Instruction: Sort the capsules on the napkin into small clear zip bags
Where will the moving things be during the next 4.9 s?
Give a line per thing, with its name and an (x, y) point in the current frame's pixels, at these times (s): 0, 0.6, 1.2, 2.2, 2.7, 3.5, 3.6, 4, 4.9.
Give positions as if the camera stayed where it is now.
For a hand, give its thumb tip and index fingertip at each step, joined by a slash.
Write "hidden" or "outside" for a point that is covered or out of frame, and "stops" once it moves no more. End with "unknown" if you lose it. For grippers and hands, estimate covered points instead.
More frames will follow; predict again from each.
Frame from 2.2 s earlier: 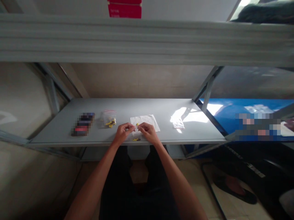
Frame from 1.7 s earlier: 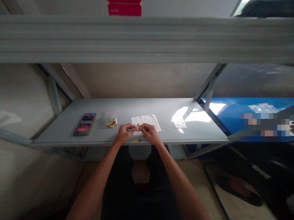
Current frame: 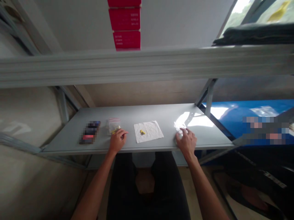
small clear zip bag: (180, 128) (178, 128) (175, 123) (132, 137) (128, 135) (134, 135) stops
left hand: (125, 134)/(129, 134) (124, 134)/(127, 134) (124, 134)/(126, 135) (135, 141)/(132, 128) (133, 139)/(131, 130) (140, 138)/(138, 129) (140, 139)/(138, 128) (140, 138)/(138, 128) (141, 140)/(139, 130)
right hand: (179, 134)/(181, 129) (177, 132)/(179, 132) (180, 127)/(177, 128) (134, 137)/(132, 137) (150, 130)/(148, 129) (142, 131)/(140, 132) (139, 133)/(138, 133) (147, 128)/(146, 129) (139, 133)/(137, 134)

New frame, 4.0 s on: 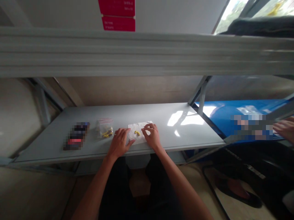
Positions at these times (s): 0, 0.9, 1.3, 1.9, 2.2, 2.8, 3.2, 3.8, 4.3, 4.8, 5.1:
right hand: (141, 130)/(140, 130) (132, 135)/(131, 136) (138, 134)/(138, 133) (137, 133)/(136, 134) (136, 133)/(133, 133) (140, 133)/(139, 132) (137, 133)/(136, 133) (138, 132)/(137, 130) (135, 132)/(133, 133) stops

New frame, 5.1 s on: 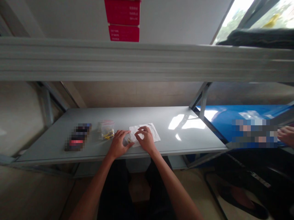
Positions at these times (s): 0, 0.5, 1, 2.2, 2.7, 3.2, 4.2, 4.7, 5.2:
small clear zip bag: (129, 139) (118, 137) (124, 137) (132, 138) (134, 148) stops
left hand: (134, 142)/(132, 132) (121, 134)/(119, 126) (130, 139)/(127, 130) (127, 136)/(128, 130) (130, 136)/(131, 137) (132, 138)/(130, 140) (132, 137)/(131, 139) stops
right hand: (136, 134)/(135, 135) (143, 130)/(139, 129) (139, 133)/(137, 133) (137, 130)/(137, 134) (134, 136)/(135, 139) stops

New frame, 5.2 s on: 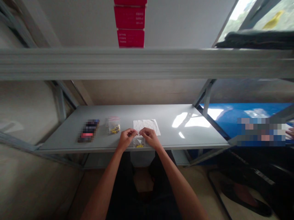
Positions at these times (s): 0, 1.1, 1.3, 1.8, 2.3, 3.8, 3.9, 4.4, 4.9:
small clear zip bag: (139, 141) (138, 137) (119, 125) hidden hidden hidden hidden hidden hidden
stack of filled clear zip bags: (113, 126) (113, 126) (113, 126) hidden hidden (118, 121) (118, 121) (118, 124) (118, 124)
left hand: (137, 132)/(137, 133) (136, 130)/(136, 131) (119, 121)/(120, 120) unknown
right hand: (140, 132)/(139, 135) (143, 128)/(140, 131) (145, 126)/(141, 132) stops

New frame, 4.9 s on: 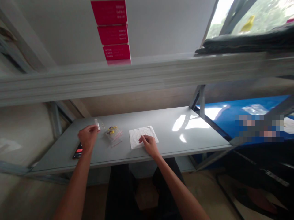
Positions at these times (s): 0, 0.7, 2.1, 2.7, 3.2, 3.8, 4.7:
small clear zip bag: (98, 125) (130, 149) (131, 151) (132, 148) (131, 151) (132, 151) (132, 147)
left hand: (98, 127)/(99, 126) (131, 148)/(132, 147) (133, 147)/(134, 149) stops
right hand: (141, 135)/(139, 143) (132, 145)/(131, 147) (134, 146)/(133, 151) (134, 146)/(134, 149) (132, 146)/(134, 148) (133, 148)/(131, 149) (134, 148)/(132, 149)

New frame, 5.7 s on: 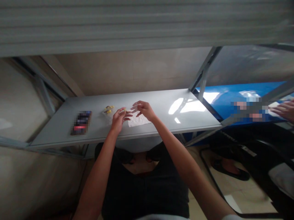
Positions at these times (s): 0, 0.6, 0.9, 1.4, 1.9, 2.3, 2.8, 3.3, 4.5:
small clear zip bag: (130, 111) (133, 113) (133, 114) (135, 114) (161, 111) (162, 113) (158, 111) stops
small clear zip bag with capsules: hidden hidden hidden hidden hidden hidden hidden (114, 115) (124, 123)
left hand: (126, 110)/(126, 109) (127, 112)/(126, 108) (126, 112)/(124, 108) (130, 115)/(130, 114) (119, 116)/(121, 111) (115, 118)/(116, 113) (114, 116)/(115, 116) (113, 112)/(110, 110) (125, 118)/(125, 118)
right hand: (136, 108)/(134, 107) (139, 112)/(139, 112) (140, 112)/(139, 112) (142, 110)/(142, 112) (163, 106)/(164, 108) (169, 109)/(167, 110) (161, 108)/(160, 110) (128, 114)/(128, 113) (126, 120)/(124, 121)

